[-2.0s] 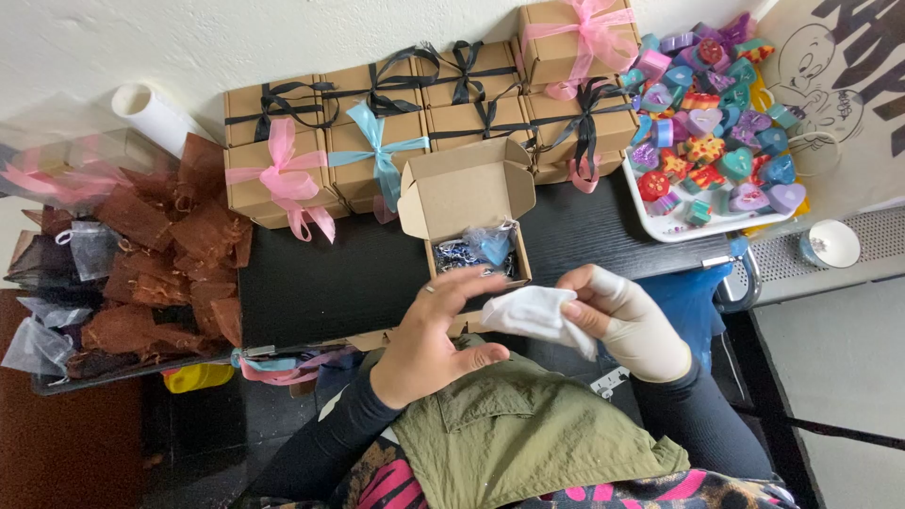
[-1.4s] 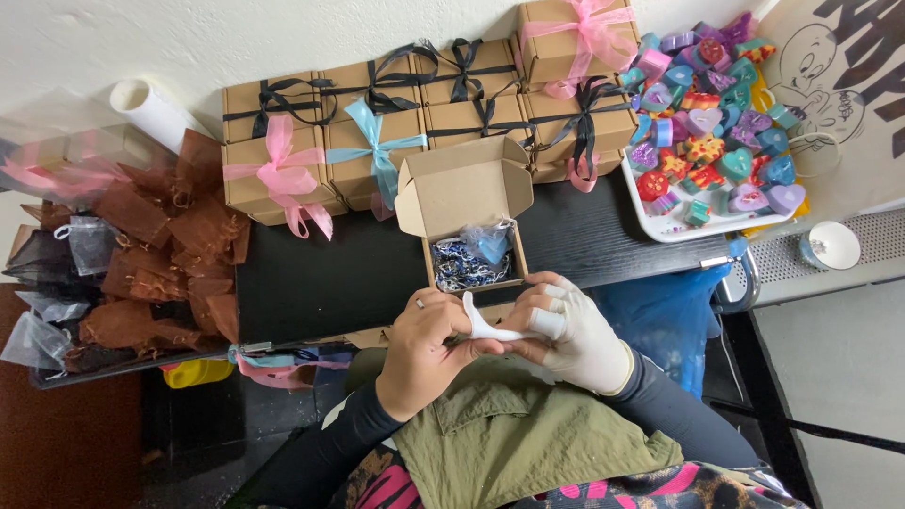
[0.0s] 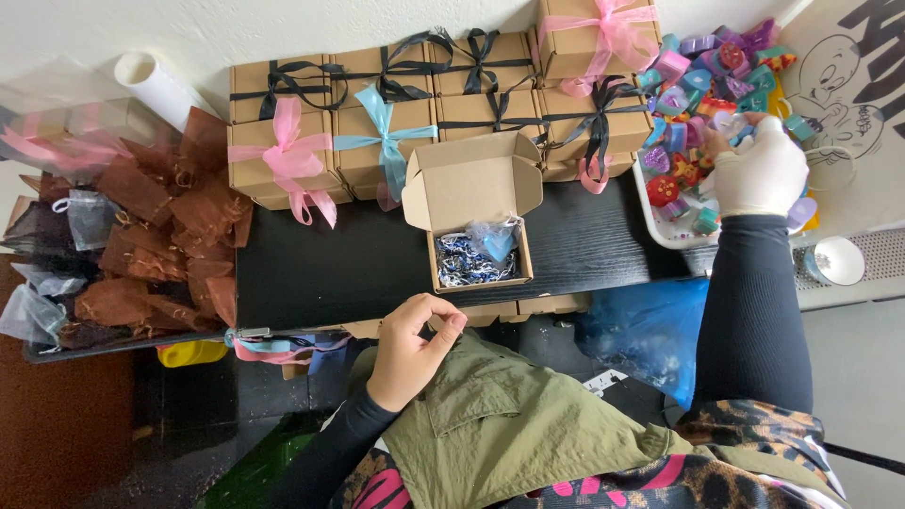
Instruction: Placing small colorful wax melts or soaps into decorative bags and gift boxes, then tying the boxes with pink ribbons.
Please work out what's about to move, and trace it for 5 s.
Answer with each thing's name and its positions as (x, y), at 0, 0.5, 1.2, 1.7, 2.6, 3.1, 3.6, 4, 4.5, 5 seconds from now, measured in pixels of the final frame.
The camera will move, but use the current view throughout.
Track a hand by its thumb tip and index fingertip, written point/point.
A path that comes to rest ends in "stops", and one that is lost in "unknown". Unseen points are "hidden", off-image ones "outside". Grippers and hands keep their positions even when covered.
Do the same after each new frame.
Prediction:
white wiping cloth: hidden (602, 283) (521, 297) (501, 297) (515, 308) (510, 326) (570, 275) (653, 234) (747, 187) (521, 312)
lavender heart candle: hidden (546, 288) (494, 309) (489, 302) (508, 331) (491, 332) (467, 304) (384, 271) (385, 262) (368, 260)
yellow and red flower candle: (715, 153) (715, 153) (715, 153) (715, 153) (715, 153) (715, 153) (715, 153) (715, 153) (712, 156) (471, 314)
left hand: (463, 317)/(453, 319) (522, 312)/(524, 255) (479, 312)/(469, 245) (482, 316)/(491, 263) (506, 342)/(510, 314) (495, 361)/(511, 306) (488, 345)/(484, 279) (397, 279)/(375, 251) (397, 275)/(372, 245) (464, 338)/(471, 277)
right hand: (702, 146)/(741, 132) (539, 319)/(560, 263) (518, 321)/(498, 275) (500, 324)/(516, 323) (551, 334)/(491, 275) (521, 314)/(467, 281) (544, 282)/(546, 282) (701, 156)/(764, 151) (701, 169)/(730, 166) (488, 344)/(484, 284)

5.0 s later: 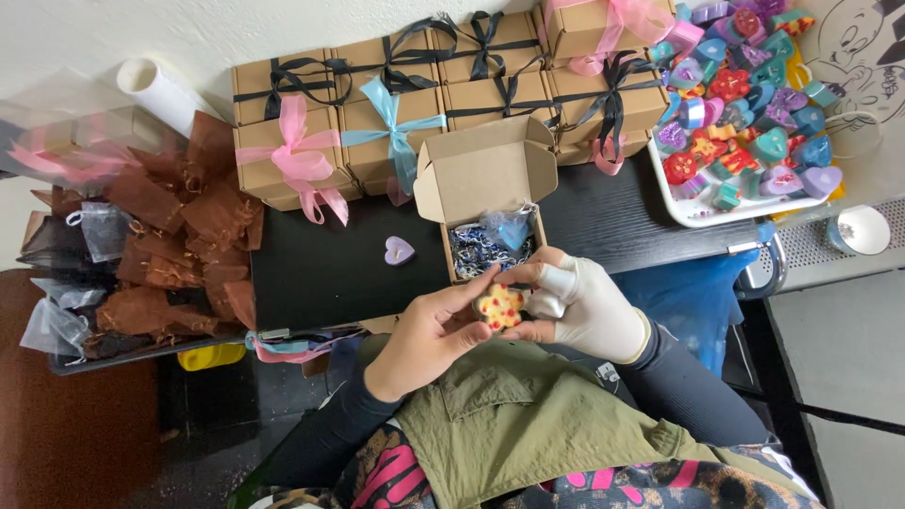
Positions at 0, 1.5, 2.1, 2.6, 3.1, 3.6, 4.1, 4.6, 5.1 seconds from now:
white wiping cloth: (546, 303) (566, 335) (544, 327) (513, 343) (538, 293) (514, 346) (492, 315) (563, 261) (569, 226)
yellow and red flower candle: (499, 305) (492, 333) (491, 321) (486, 332) (491, 313) (466, 284) (471, 290) (475, 296) (358, 281)
left hand: (488, 330)/(492, 268) (497, 359)/(497, 312) (496, 357)/(498, 292) (505, 344)/(513, 288) (502, 347)/(497, 279) (476, 314)/(469, 260) (472, 326)/(496, 280) (498, 334)/(472, 271) (392, 299)/(345, 270)
right hand: (513, 336)/(506, 275) (521, 356)/(535, 337) (510, 336)/(528, 315) (506, 351)/(505, 340) (555, 291)/(547, 247) (531, 352)/(503, 300) (516, 344)/(489, 328) (571, 276)/(574, 250) (557, 261)/(563, 227)

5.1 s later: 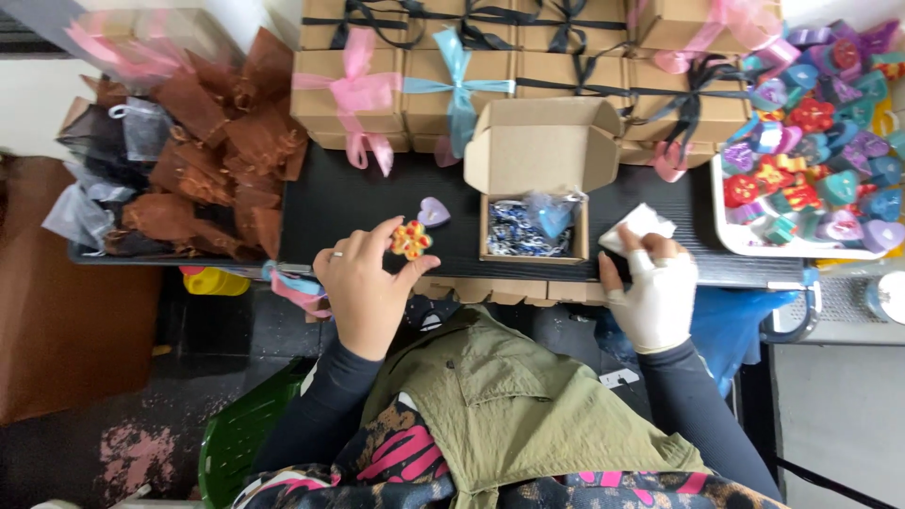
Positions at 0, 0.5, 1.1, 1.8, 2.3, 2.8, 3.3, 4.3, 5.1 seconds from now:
white wiping cloth: (638, 228) (668, 211) stops
yellow and red flower candle: (410, 239) (394, 217) stops
white organza bag: (146, 129) (146, 129) (159, 138) hidden hidden hidden hidden (203, 122) (315, 204)
black organza bag: hidden hidden hidden hidden (105, 109) (136, 146) hidden hidden (263, 222)
left hand: (440, 264)/(399, 225) (416, 235)/(381, 200) (163, 152)/(129, 126) (149, 131)/(142, 111) (114, 101)/(109, 112) (130, 147)/(109, 128) (209, 161)/(200, 153) (204, 141)/(194, 134) (301, 213)/(304, 208)
right hand: (607, 262)/(623, 229) (633, 243)/(673, 223) (618, 225)/(621, 224) (615, 233)/(615, 231) (615, 236)/(615, 230) (611, 231)/(612, 225) (611, 235)/(610, 229) (609, 237)/(608, 230) (528, 244)/(533, 239)

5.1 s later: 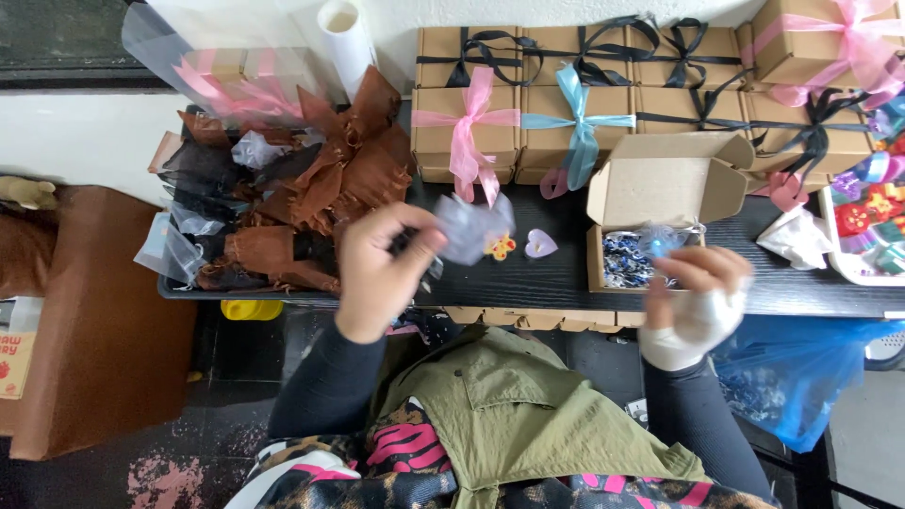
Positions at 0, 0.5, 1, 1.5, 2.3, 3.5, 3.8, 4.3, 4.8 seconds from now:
lavender heart candle: (539, 245) (539, 245) (539, 245) (539, 245) hidden (561, 306) (564, 298) (573, 274) (592, 316)
white organza bag: (471, 226) (556, 271) (570, 341) (583, 356) (505, 305) (561, 305) (566, 295) (576, 268) (599, 311)
black organza bag: (404, 243) (481, 287) (527, 314) hidden hidden hidden hidden hidden hidden
left hand: (445, 235)/(441, 230) (529, 285)/(507, 288) (573, 329)/(550, 330) (532, 331)/(601, 316) (517, 308)/(496, 287) (565, 320)/(550, 288) (586, 319)/(559, 282) (600, 297)/(567, 273) (596, 290)/(568, 299)
right hand: (662, 267)/(671, 262) (609, 267)/(628, 236) (582, 362)/(608, 329) (627, 362)/(655, 347) (540, 248)/(521, 218) (572, 343)/(565, 284) (567, 347)/(580, 279) (596, 262)/(596, 260) (621, 300)/(634, 291)

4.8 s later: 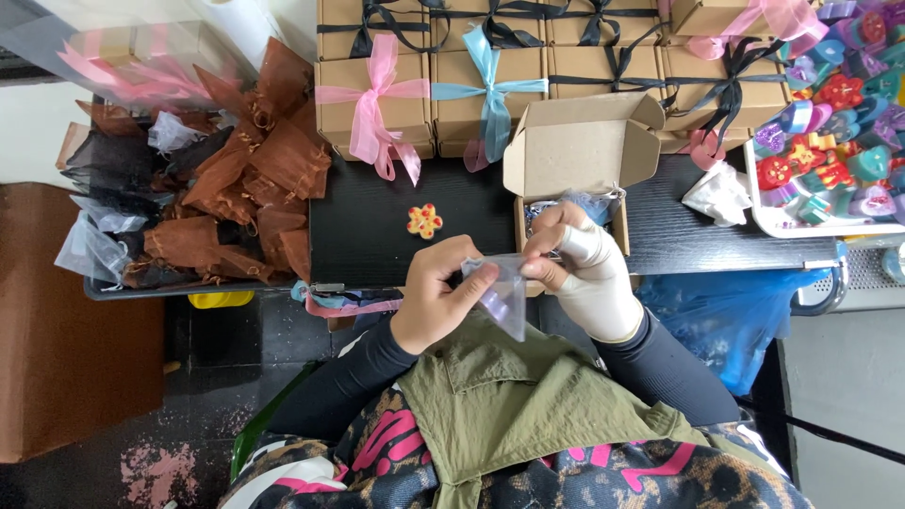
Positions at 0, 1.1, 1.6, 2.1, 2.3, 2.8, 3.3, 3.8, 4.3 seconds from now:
lavender heart candle: (495, 297) (518, 287) (548, 271) (565, 232) (580, 194) (541, 208) (541, 209) (544, 217) (544, 217)
yellow and red flower candle: (423, 221) (423, 221) (423, 221) (423, 221) (423, 221) (423, 221) (423, 221) (435, 216) (543, 256)
white organza bag: (501, 291) (516, 279) (542, 263) (560, 226) (578, 191) (537, 205) stops
left hand: (496, 270)/(476, 281) (440, 234)/(465, 251) (528, 267)/(536, 262) (542, 246)/(532, 242) (549, 258)/(538, 248) (533, 267)/(531, 262) (499, 248)/(470, 213) (456, 233)/(426, 205) (516, 291)/(491, 206)
right hand: (518, 279)/(531, 269) (602, 269)/(610, 255) (602, 220)/(599, 195) (571, 247)/(576, 202) (590, 205)/(601, 165) (539, 223)/(552, 204) (557, 222)/(582, 171) (540, 246)/(566, 225) (538, 292)/(521, 213)

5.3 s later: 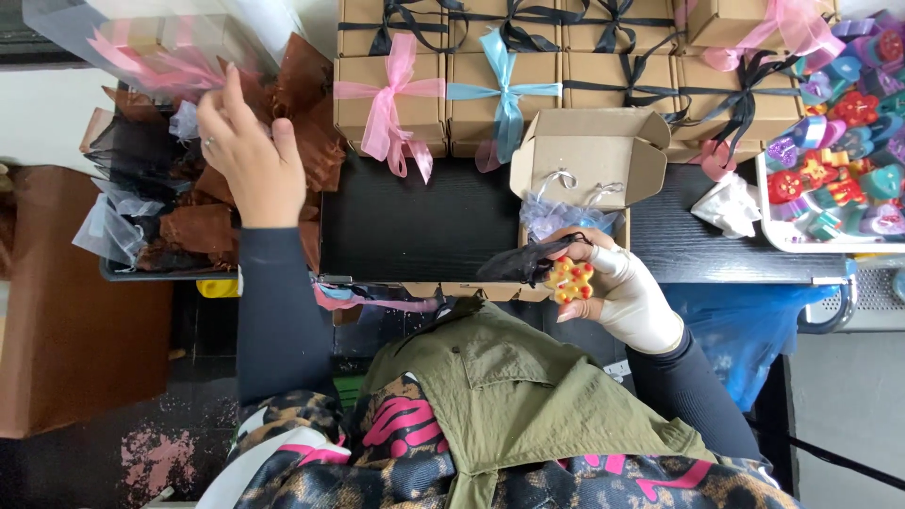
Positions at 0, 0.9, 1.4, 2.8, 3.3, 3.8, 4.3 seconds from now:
yellow and red flower candle: (570, 280) (559, 287) (585, 294) (592, 287) (579, 291) (551, 284) (541, 272)
black organza bag: (520, 263) (516, 266) (512, 248) (520, 276) (526, 285) (531, 282) (528, 274)
left hand: (284, 113)/(229, 68) (510, 289)/(526, 213) (513, 247)/(497, 245) (522, 309)/(530, 269) (527, 311)/(534, 258) (535, 319)/(517, 275) (552, 312)/(543, 262)
right hand: (564, 321)/(567, 252) (548, 330)/(540, 267) (571, 338)/(566, 270) (569, 341)/(577, 260) (585, 343)/(588, 269) (545, 333)/(560, 258) (537, 324)/(561, 268)

